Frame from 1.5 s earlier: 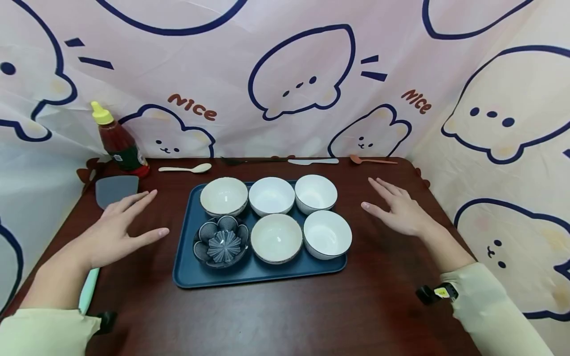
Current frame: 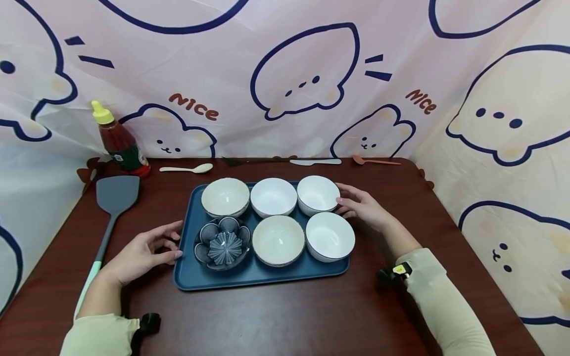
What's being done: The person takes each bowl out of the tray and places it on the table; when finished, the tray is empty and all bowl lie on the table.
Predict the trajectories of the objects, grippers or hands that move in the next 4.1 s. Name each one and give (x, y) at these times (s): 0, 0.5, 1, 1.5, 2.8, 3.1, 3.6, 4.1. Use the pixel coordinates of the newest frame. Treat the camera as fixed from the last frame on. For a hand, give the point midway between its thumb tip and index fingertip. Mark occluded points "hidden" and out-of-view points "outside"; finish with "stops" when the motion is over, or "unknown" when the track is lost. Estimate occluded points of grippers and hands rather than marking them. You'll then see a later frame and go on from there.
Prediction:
white bowl with dark rim: (318, 195) (318, 195) (318, 195) (322, 191) (349, 181) stops
right hand: (329, 191) (328, 190) (327, 191) (332, 188) (360, 179) (358, 181) (359, 181) (370, 174)

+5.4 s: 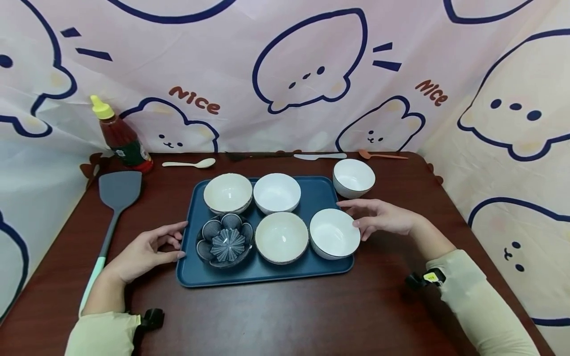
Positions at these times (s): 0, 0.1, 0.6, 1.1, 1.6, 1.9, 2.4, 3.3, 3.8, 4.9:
white bowl with dark rim: (334, 233) (334, 233) (335, 233) (340, 226) (365, 200) (383, 184) (401, 165) (394, 175) stops
right hand: (341, 214) (338, 216) (337, 219) (344, 212) (372, 190) (393, 176) (410, 160) (404, 172) (402, 174) (414, 170)

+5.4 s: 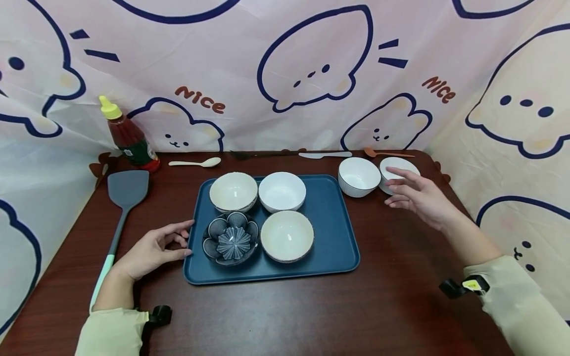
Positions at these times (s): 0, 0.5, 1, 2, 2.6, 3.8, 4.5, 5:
plain white bowl: (281, 193) (281, 193) (281, 193) (282, 192) (298, 184) (366, 212) (373, 215) (373, 213)
right hand: (383, 176) (338, 184) (307, 185) (291, 185) (309, 175) (376, 203) (383, 206) (382, 206)

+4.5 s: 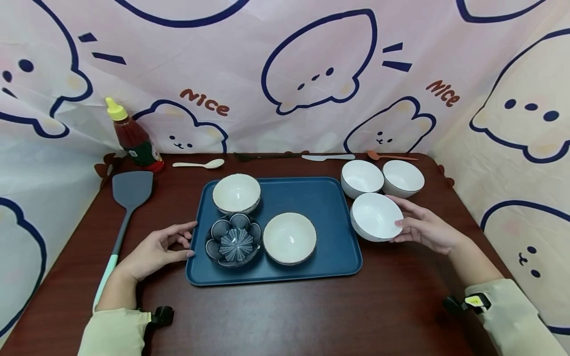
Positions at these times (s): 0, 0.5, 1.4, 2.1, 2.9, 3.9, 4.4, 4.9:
right hand: (386, 209) (385, 209) (385, 208) (386, 209) (395, 197) (318, 217) (300, 222) (298, 224)

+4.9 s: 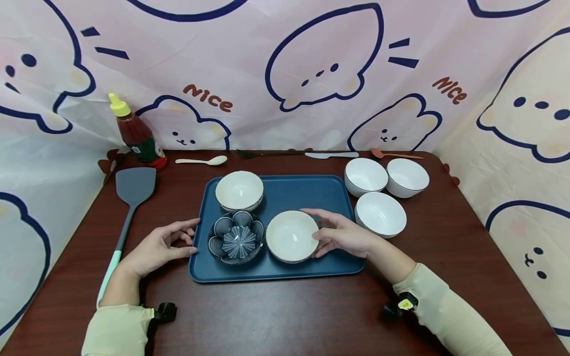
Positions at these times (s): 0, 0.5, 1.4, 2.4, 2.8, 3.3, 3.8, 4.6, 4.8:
cream bowl with brown rim: (292, 236) (300, 231) (369, 205) (433, 197) (431, 204) (428, 213) stops
right hand: (301, 222) (310, 217) (381, 193) (443, 193) (443, 199) (439, 207) (440, 208) (440, 195) (425, 195)

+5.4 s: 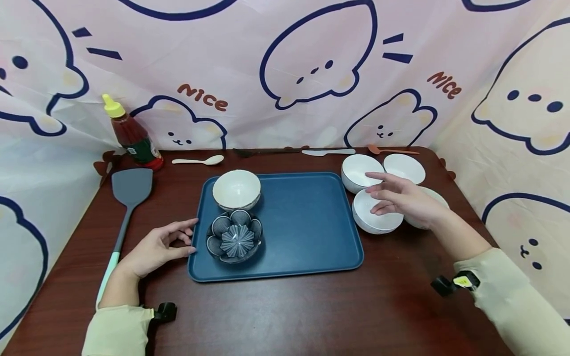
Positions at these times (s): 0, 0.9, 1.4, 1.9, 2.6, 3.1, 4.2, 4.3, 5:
cream bowl with brown rim: (236, 190) (236, 190) (236, 190) (236, 190) (244, 185) (267, 194) (343, 245) (351, 251) (385, 260)
right hand: (364, 184) (291, 185) (259, 184) (247, 181) (256, 178) (280, 184) (353, 227) (360, 232) (390, 240)

